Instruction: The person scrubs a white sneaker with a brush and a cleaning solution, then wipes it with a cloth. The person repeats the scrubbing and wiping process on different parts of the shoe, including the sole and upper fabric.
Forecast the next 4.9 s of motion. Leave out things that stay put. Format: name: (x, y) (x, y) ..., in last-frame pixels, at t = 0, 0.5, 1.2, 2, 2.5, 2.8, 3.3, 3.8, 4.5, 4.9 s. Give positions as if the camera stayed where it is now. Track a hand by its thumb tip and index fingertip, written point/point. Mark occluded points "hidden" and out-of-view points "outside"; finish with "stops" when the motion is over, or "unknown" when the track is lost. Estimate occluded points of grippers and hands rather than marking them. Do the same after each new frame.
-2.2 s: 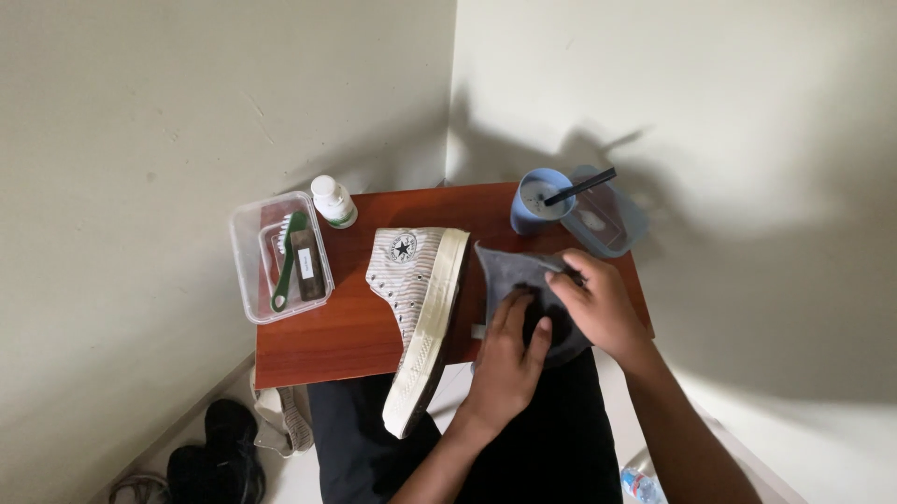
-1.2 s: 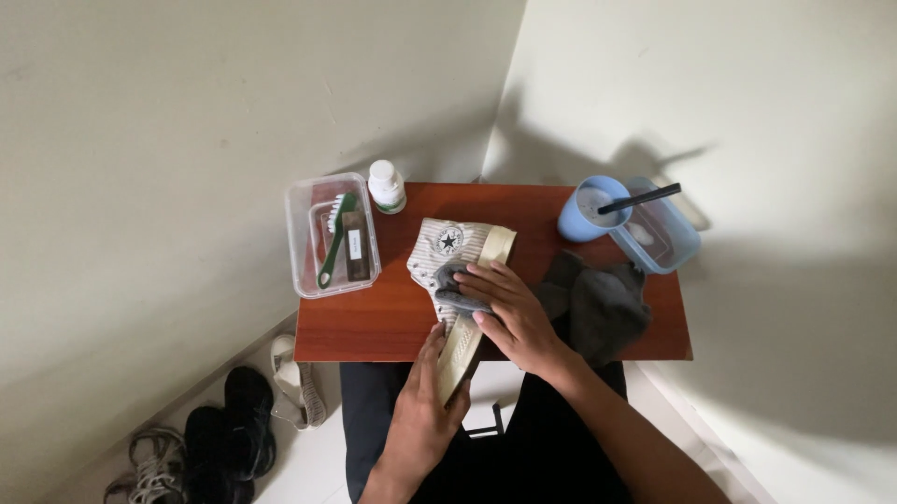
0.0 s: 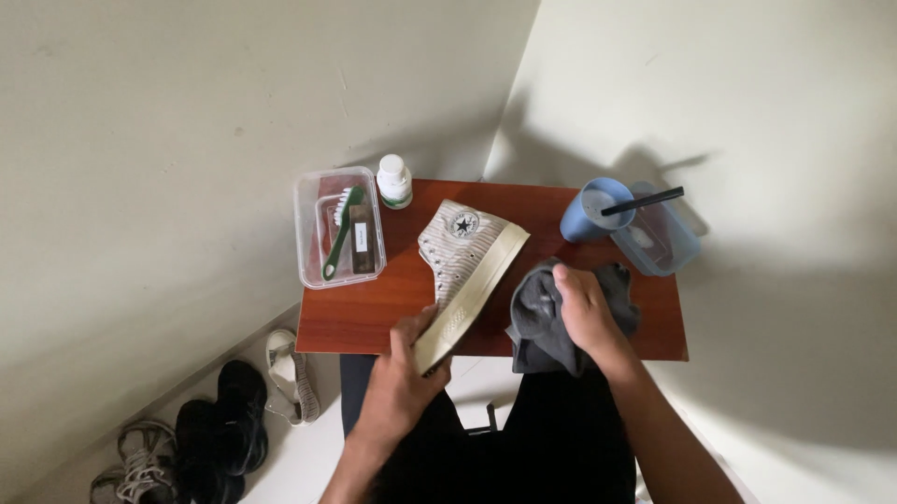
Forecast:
white striped high-top sneaker: (461, 277) (465, 275) (465, 275) (450, 269) (451, 268) (455, 274) (464, 274) (456, 274) (455, 286) (443, 278)
dark gray cloth: (563, 316) (567, 320) (593, 302) (500, 293) (494, 294) (497, 300) (515, 308) (585, 297) (611, 302) (641, 325)
left hand: (449, 366)/(421, 315) (485, 360)/(467, 333) (596, 356)/(587, 322) (445, 360)/(414, 316) (442, 360)/(417, 318) (443, 360)/(407, 311) (450, 361)/(410, 315) (426, 356)/(406, 307) (435, 345)/(436, 290) (540, 303)/(532, 263)
right hand: (560, 267)/(575, 297) (616, 313)/(628, 280) (645, 326)/(648, 310) (442, 345)/(431, 287) (461, 330)/(461, 244) (445, 340)/(443, 272) (495, 336)/(479, 312) (599, 306)/(603, 299) (564, 338)/(566, 300) (645, 197)/(646, 189)

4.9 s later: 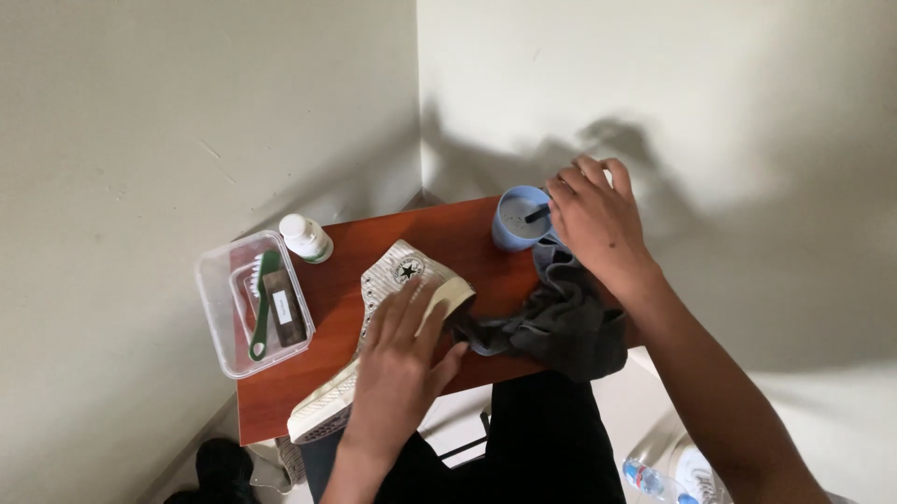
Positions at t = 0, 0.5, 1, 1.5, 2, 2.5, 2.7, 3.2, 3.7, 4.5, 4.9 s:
white striped high-top sneaker: (381, 322) (382, 332) (382, 332) (382, 332) (382, 332) (382, 332) (382, 332) (382, 332) (382, 332) (394, 337) (409, 350)
black toothbrush: (544, 211) (574, 205) (588, 218) (583, 219) (621, 221) (616, 226) (600, 222) (605, 234) (636, 222) (499, 300) (510, 305)
left hand: (465, 344)/(447, 305) (554, 259)/(548, 219) (549, 252)/(537, 206) (539, 247)/(523, 202) (567, 246)/(554, 205) (618, 279)/(618, 245) (604, 283)/(599, 254) (596, 283)/(589, 252) (606, 288)/(600, 256) (390, 401)/(359, 365) (384, 405)/(375, 362)
right hand: (555, 200)/(554, 191) (581, 209)/(598, 200) (606, 220)/(617, 222) (601, 221)/(607, 224) (647, 224)/(644, 229) (628, 235)/(632, 243) (618, 231)/(618, 239) (631, 237)/(615, 244) (665, 242)/(646, 246) (509, 301)/(526, 294) (515, 302)/(542, 299)

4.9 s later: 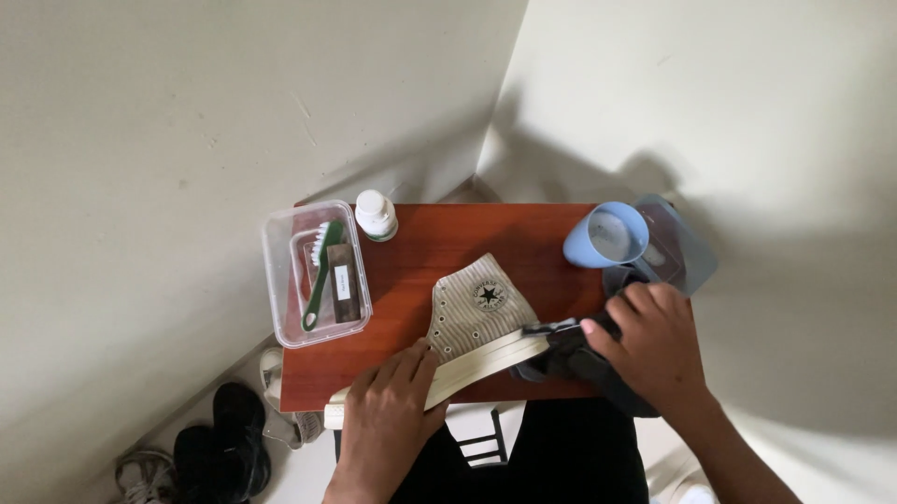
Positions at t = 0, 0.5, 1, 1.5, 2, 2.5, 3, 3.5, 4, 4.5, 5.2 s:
black toothbrush: (580, 323) (538, 346) (531, 357) (577, 326) (539, 340) (530, 340) (554, 327) (523, 359) (553, 339) (521, 345) (530, 326)
left hand: (435, 400)/(435, 357) (450, 397)/(436, 365) (446, 399)/(436, 374) (474, 394)/(466, 337) (477, 391)/(469, 333) (484, 390)/(474, 330) (481, 389)/(469, 331) (483, 385)/(466, 329) (484, 378)/(456, 328) (483, 377)/(454, 322) (478, 378)/(452, 322)
right hand: (588, 322)/(618, 324) (544, 334)/(571, 335) (527, 344)/(568, 348) (569, 312)/(600, 327) (546, 315)/(574, 347) (539, 313)/(561, 345) (567, 302)/(586, 335) (534, 329)/(554, 362) (570, 314)/(583, 347) (533, 320)/(553, 349) (546, 303)/(558, 332)

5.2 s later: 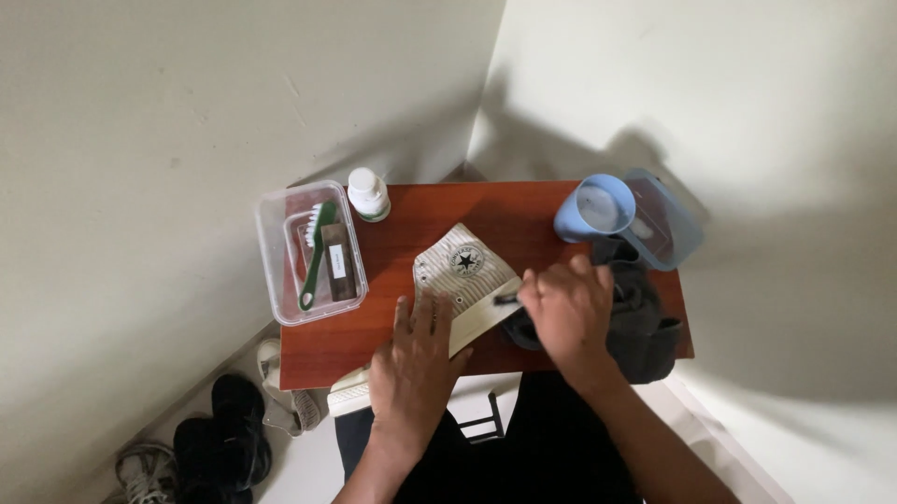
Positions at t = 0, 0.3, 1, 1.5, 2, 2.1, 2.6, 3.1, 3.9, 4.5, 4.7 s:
black toothbrush: (519, 297) (545, 292) (531, 295) (507, 296) (500, 298) (481, 313) (521, 302) (526, 292) (508, 301) (513, 306) (505, 317)
right hand: (533, 274)/(545, 302) (563, 273)/(570, 301) (548, 277)/(557, 313) (523, 273)/(533, 303) (518, 275)/(527, 309) (497, 281)/(507, 303) (541, 277)/(549, 307) (543, 273)/(554, 311) (528, 277)/(534, 311) (529, 277)/(539, 304) (522, 293)/(525, 310)

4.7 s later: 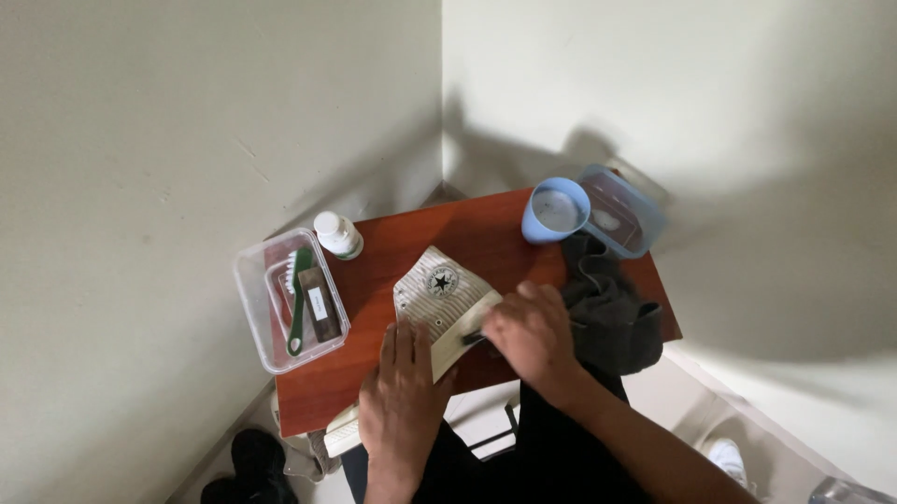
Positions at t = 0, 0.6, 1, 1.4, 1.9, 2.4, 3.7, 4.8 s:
white striped high-top sneaker: (426, 337) (426, 338) (427, 338) (429, 336) (428, 339) (426, 340) (472, 309) (469, 330)
black toothbrush: (482, 335) (508, 294) (519, 306) (508, 317) (503, 297) (450, 348) (585, 310) (560, 327)
left hand: (452, 371)/(418, 326) (456, 367)/(420, 326) (460, 366)/(422, 325) (454, 369)/(424, 325) (455, 372)/(424, 330) (459, 366)/(422, 332) (507, 352)/(487, 297) (501, 358)/(510, 310)
right hand: (495, 309)/(501, 325) (517, 273)/(528, 299) (528, 287)/(546, 318) (520, 290)/(534, 316) (517, 274)/(529, 303) (464, 315)/(481, 345) (595, 266)/(609, 309) (580, 294)/(594, 331)

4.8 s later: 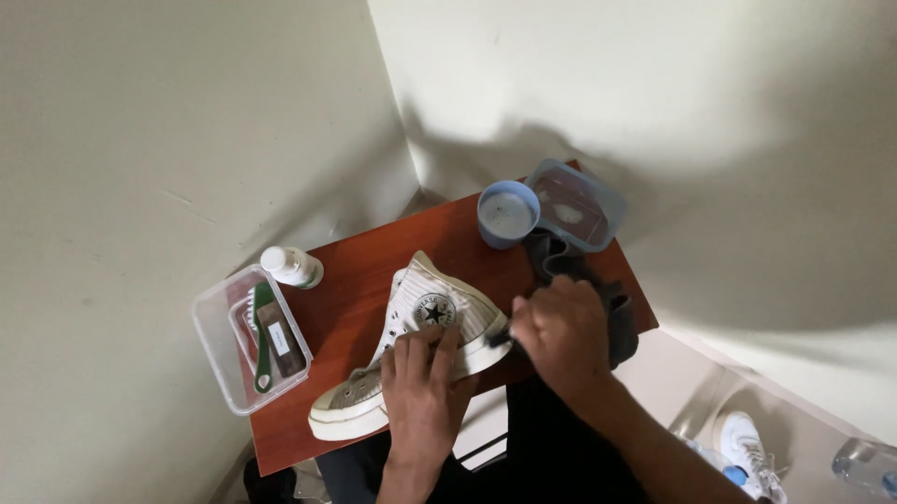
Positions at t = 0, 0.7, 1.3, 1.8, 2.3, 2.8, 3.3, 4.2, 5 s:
white striped high-top sneaker: (421, 349) (394, 353) (384, 365) stops
black toothbrush: (507, 335) (488, 316) (468, 319) (462, 321) (468, 314) (434, 343) (472, 323) (463, 331) (438, 345)
left hand: (460, 371)/(456, 323) (452, 351)/(417, 319) (457, 349)/(429, 326) (443, 363)/(424, 322) (440, 375)/(422, 324) (431, 386)/(417, 326) (438, 373)/(410, 319) (431, 380)/(410, 318) (437, 368)/(406, 317)
right hand: (523, 299)/(541, 335) (506, 279)/(521, 316) (479, 292)/(495, 325) (475, 293)/(488, 323) (482, 281)/(498, 313) (440, 308)/(460, 331) (483, 294)/(501, 321) (473, 303)/(491, 331) (442, 310)/(461, 332)

